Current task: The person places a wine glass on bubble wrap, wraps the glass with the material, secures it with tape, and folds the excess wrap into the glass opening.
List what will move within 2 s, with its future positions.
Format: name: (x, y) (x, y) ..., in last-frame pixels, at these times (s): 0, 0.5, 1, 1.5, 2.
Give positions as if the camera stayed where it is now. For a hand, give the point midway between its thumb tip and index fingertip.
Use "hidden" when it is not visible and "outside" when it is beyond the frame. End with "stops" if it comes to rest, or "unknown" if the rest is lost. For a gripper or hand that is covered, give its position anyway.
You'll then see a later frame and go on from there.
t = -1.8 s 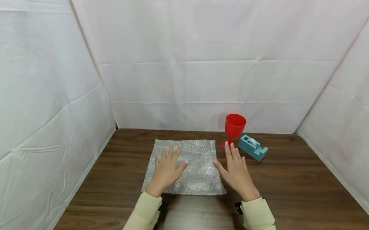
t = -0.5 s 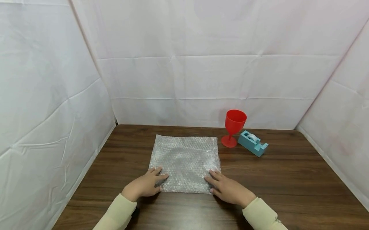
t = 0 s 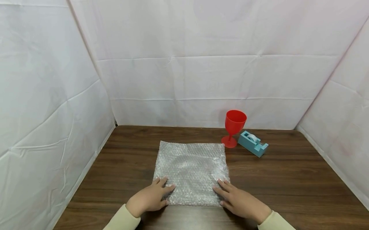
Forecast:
left hand: (174, 192) (175, 193) (175, 194) (178, 184) (197, 137)
right hand: (217, 192) (217, 194) (216, 194) (217, 180) (231, 143)

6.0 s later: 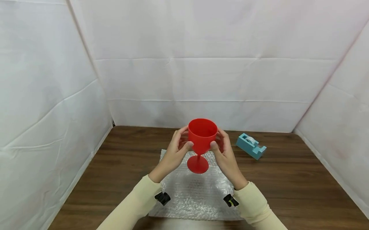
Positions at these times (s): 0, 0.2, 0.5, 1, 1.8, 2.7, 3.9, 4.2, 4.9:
red plastic wine glass: (201, 144) (191, 151) (182, 156) (170, 158) (164, 160) (164, 165) (165, 164) (166, 165) (169, 165)
left hand: (194, 134) (185, 137) (176, 139) (165, 140) (161, 146) (161, 151) (162, 152) (163, 151) (166, 150)
right hand: (212, 135) (202, 139) (193, 141) (180, 141) (174, 148) (172, 153) (174, 154) (176, 154) (180, 155)

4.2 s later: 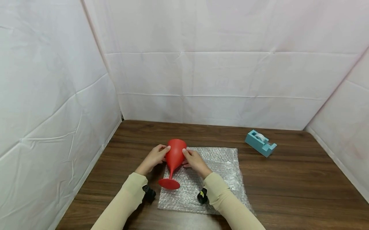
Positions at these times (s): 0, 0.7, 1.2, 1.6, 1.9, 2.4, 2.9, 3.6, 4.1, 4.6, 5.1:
red plastic wine glass: (174, 160) (177, 161) (179, 160) (180, 161) (183, 161) (186, 161) (190, 162) (192, 162) (193, 163) (196, 163) (198, 163)
left hand: (171, 147) (175, 146) (176, 146) (175, 146) (175, 146) (177, 147) (183, 148) (187, 149) (187, 149) (191, 149) (193, 149)
right hand: (184, 149) (188, 151) (187, 150) (189, 151) (193, 151) (198, 153) (201, 154) (201, 154) (203, 154) (205, 155) (207, 156)

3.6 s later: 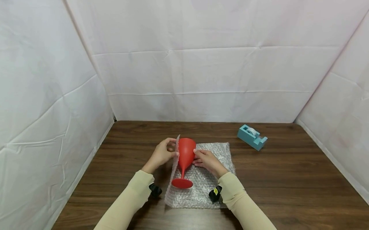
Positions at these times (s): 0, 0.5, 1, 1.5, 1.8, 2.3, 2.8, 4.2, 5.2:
red plastic wine glass: (186, 159) (187, 159) (190, 160) (191, 159) (192, 159) (192, 159) (193, 160) (196, 160) (197, 160)
left hand: (179, 146) (180, 146) (184, 146) (186, 146) (187, 146) (187, 146) (189, 146) (194, 145) (198, 145)
right hand: (194, 151) (196, 151) (199, 152) (200, 152) (201, 151) (200, 151) (202, 151) (207, 152) (207, 154)

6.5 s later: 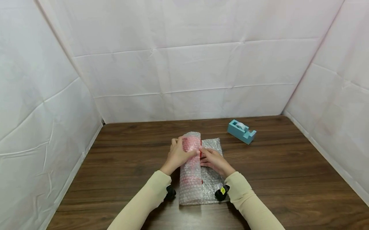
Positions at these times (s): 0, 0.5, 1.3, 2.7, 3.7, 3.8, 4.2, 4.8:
clear bubble wrap sheet: (196, 171) (197, 171) (199, 170) (201, 170) (204, 170) stops
red plastic wine glass: (191, 158) (192, 158) (194, 158) (197, 158) (201, 158) stops
right hand: (201, 149) (201, 149) (203, 149) (207, 150) (212, 147) stops

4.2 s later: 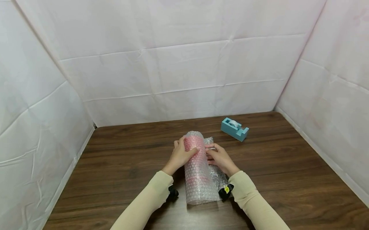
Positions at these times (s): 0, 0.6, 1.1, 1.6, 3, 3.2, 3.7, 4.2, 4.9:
clear bubble wrap sheet: (199, 169) (201, 169) (203, 169) (205, 169) (208, 168) (208, 167) (211, 167) stops
red plastic wine glass: (196, 158) (198, 158) (199, 158) (201, 158) (205, 158) (205, 157) (208, 157) stops
left hand: (193, 140) (191, 140) (191, 141) (194, 141) (201, 139) (200, 139) (204, 141) stops
right hand: (206, 147) (207, 147) (208, 147) (209, 147) (211, 148) (212, 147) (215, 148) (217, 150) (219, 154)

